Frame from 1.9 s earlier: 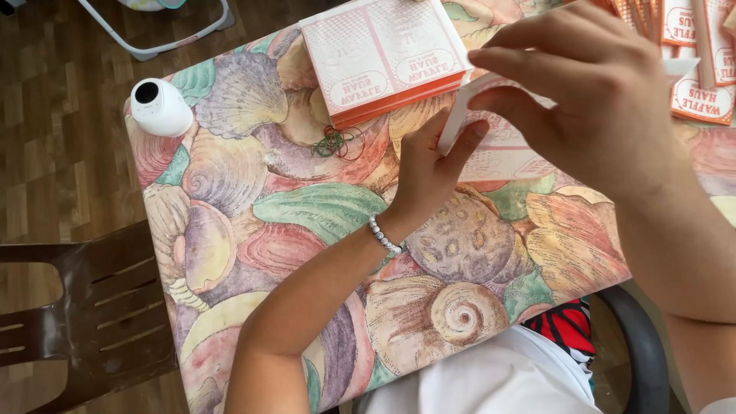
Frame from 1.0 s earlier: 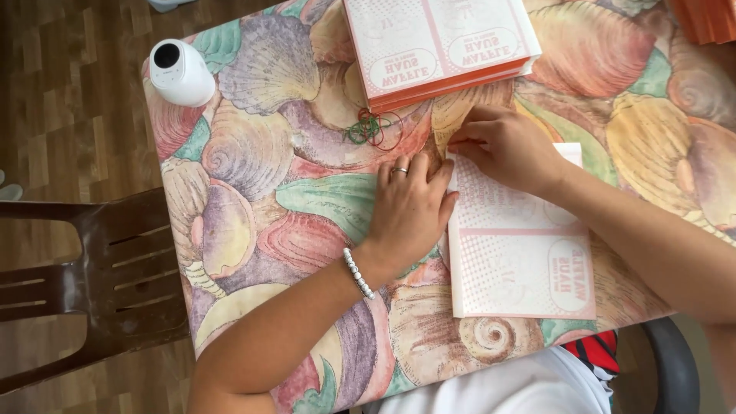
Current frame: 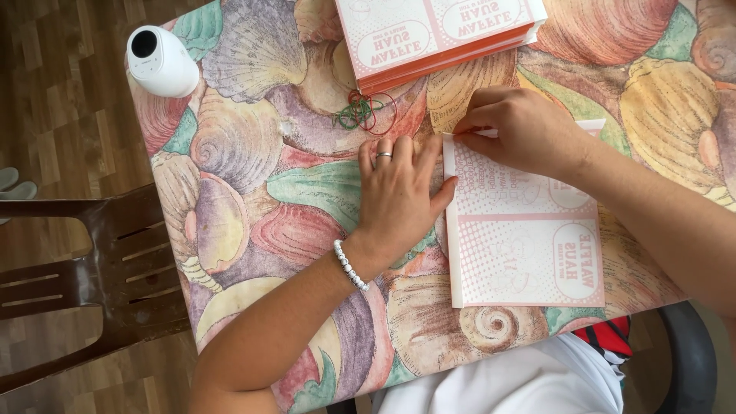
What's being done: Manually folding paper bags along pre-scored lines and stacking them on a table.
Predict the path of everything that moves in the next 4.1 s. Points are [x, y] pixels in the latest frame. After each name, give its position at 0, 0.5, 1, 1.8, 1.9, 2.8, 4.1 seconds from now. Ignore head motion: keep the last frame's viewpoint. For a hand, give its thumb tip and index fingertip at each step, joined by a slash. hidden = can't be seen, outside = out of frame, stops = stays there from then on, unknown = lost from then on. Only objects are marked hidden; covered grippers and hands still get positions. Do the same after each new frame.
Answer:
left hand: [454, 182]/[439, 135] [454, 181]/[449, 144] [454, 182]/[443, 144] [454, 183]/[439, 142] [457, 184]/[438, 135] [453, 177]/[474, 139] [464, 168]/[492, 139]
right hand: [464, 139]/[463, 133] [483, 153]/[476, 144] [488, 151]/[465, 139] [481, 158]/[461, 142] [484, 155]/[461, 144] [547, 147]/[510, 146] [589, 151]/[530, 136]

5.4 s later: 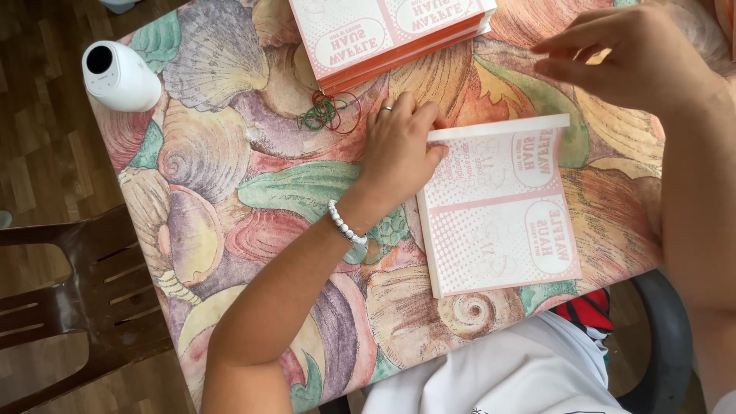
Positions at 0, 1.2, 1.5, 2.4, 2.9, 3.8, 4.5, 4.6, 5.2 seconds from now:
orange and white Waffle Haus paper bag: [497, 202] [521, 114] [509, 120] [502, 142] [513, 153] [498, 167] [494, 172] [495, 175] [483, 191]
left hand: [444, 149]/[439, 130] [420, 112]/[423, 94] [392, 85]/[387, 83] [457, 151]/[425, 87] [457, 164]/[443, 122] [455, 163]/[445, 132] [452, 161]/[447, 146] [450, 164]/[446, 148] [439, 154]/[439, 148]
right hand: [542, 69]/[537, 54] [557, 86]/[557, 66] [567, 78]/[561, 78] [487, 147]/[487, 99] [500, 165]/[498, 118] [501, 153]/[515, 135] [502, 158]/[515, 140] [503, 161]/[514, 142] [523, 183]/[561, 94]

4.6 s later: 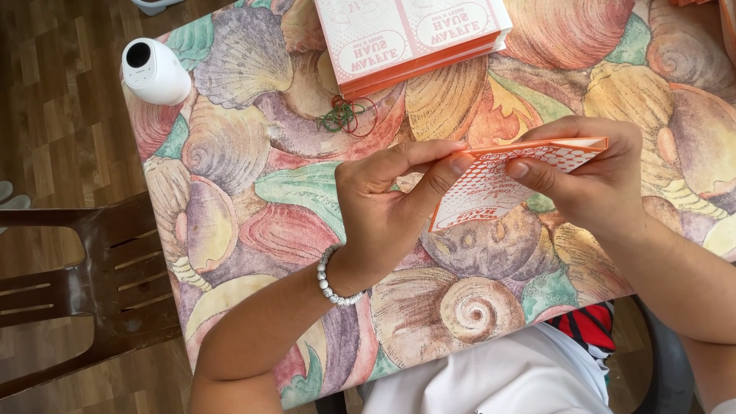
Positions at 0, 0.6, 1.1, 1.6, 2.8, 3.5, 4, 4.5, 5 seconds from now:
orange and white Waffle Haus paper bag: [501, 178] [489, 189] [465, 188] [477, 181] [465, 153] [506, 141] [508, 145] stops
left hand: [460, 163]/[457, 148] [451, 152]/[451, 147] [445, 149]/[437, 140] [431, 143]/[430, 136] [420, 117]/[415, 111] [456, 170]/[465, 138] [456, 174]/[461, 133] [463, 182]/[463, 130] [464, 185]/[465, 130]
right hand: [510, 168]/[521, 151] [527, 187]/[567, 106] [523, 221]/[520, 179] [558, 183]/[576, 107] [405, 163]/[420, 144] [472, 192]/[480, 191] [485, 188]/[482, 188] [510, 194]/[495, 185] [552, 196]/[519, 181]

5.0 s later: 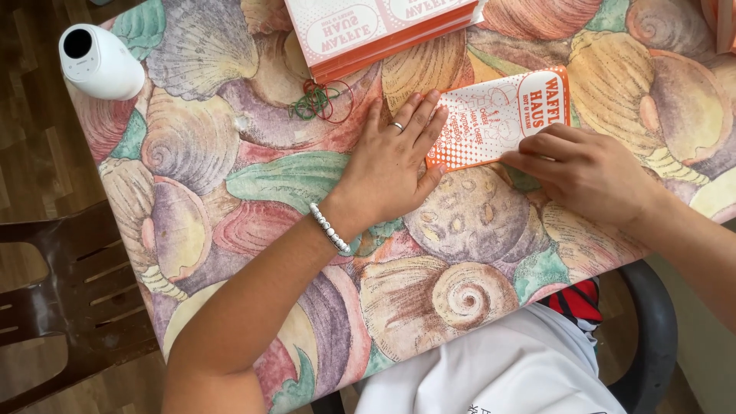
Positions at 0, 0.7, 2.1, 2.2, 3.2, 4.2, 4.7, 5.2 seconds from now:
orange and white Waffle Haus paper bag: [497, 118] [496, 120] [492, 118] [492, 120] [490, 119] [524, 109] hidden hidden
left hand: [450, 165]/[447, 108] [450, 167]/[445, 103] [452, 168]/[450, 107] [449, 165]/[447, 104] [444, 171]/[442, 109] [449, 168]/[454, 109] [370, 62]/[349, 24] [328, 53]/[328, 41]
right hand: [539, 171]/[506, 158] [568, 160]/[538, 150] [532, 136]/[502, 126] [496, 172]/[488, 158] [496, 106]/[475, 97] [539, 63]/[540, 63] outside [348, 48]/[338, 28]

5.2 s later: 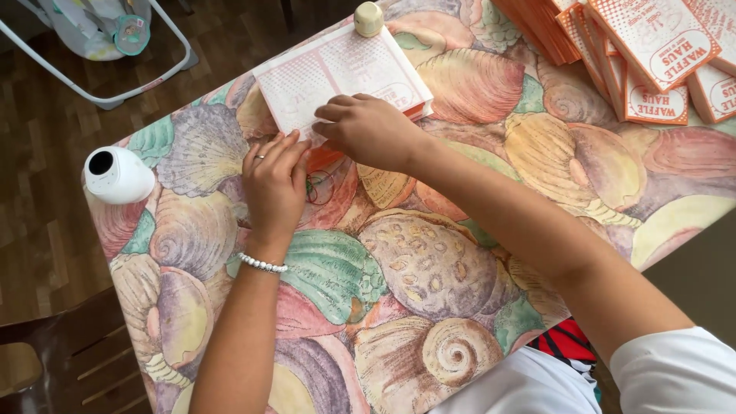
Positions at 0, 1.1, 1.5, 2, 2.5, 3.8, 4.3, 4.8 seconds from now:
white Waffle Haus paper bag sheet: [342, 83] [334, 89] [327, 92] [330, 89] [327, 95] [343, 121] [347, 137] [401, 148]
left hand: [311, 152]/[311, 142] [304, 150]/[301, 148] [302, 147]/[269, 141] [303, 140]/[298, 139] [294, 135]/[275, 122] [273, 140]/[253, 125] [280, 143]/[280, 135] [317, 165]/[322, 178]
right hand: [327, 147]/[318, 133] [344, 122]/[335, 137] [322, 117]/[323, 123] [325, 144]/[320, 137] [321, 131]/[322, 135] [359, 33]/[359, 35] [407, 105]/[416, 52] [460, 135]/[470, 103]

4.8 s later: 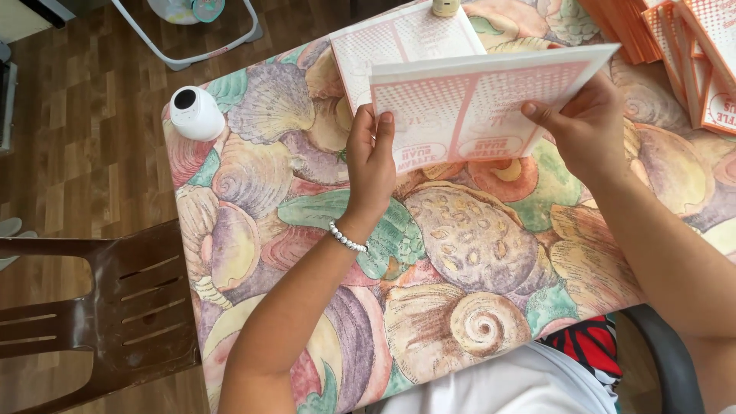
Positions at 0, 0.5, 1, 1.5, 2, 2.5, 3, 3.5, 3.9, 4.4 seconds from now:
white Waffle Haus paper bag sheet: [466, 112] [467, 108] [469, 108] [470, 109] [465, 113] [520, 218] [493, 217] stops
left hand: [386, 114]/[387, 129] [396, 123]/[398, 125] [394, 125]/[395, 139] [395, 128]/[397, 112] [395, 131]/[403, 141] [404, 201]/[417, 190] [421, 172]/[426, 163] [423, 172]/[426, 171] [417, 169]/[422, 172] [419, 173]/[416, 188]
right hand: [526, 107]/[541, 78] [527, 107]/[547, 56] [526, 108]/[538, 76] [535, 103]/[577, 34] [432, 86]/[442, 69] [482, 139]/[482, 146] [455, 168]/[453, 165] [464, 163]/[462, 160] [479, 170]/[456, 166] [475, 180]/[462, 175]

